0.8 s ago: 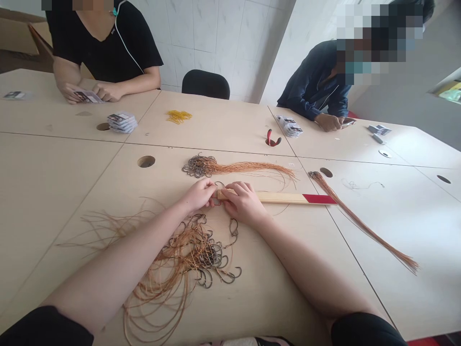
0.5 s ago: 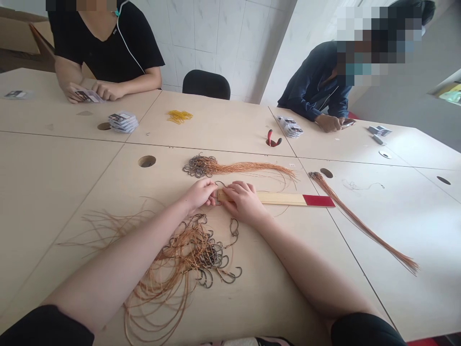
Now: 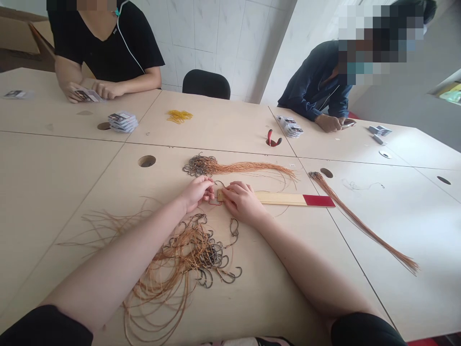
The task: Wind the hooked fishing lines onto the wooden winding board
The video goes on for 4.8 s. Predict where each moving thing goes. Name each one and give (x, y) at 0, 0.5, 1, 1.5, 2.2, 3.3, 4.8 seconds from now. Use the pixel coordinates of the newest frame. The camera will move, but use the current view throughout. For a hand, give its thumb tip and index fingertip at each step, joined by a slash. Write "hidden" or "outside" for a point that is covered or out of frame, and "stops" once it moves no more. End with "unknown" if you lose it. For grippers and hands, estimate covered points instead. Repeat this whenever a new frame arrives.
left hand: (213, 185)/(213, 182) (213, 186)/(212, 181) (214, 185)/(213, 182) (214, 185)/(213, 181) (215, 188)/(218, 185) (225, 203)/(226, 191) (228, 203)/(228, 199)
right hand: (226, 198)/(222, 193) (225, 199)/(219, 191) (229, 195)/(220, 191) (232, 195)/(221, 188) (239, 192)/(227, 180) (240, 193)/(233, 186) (236, 197)/(230, 190)

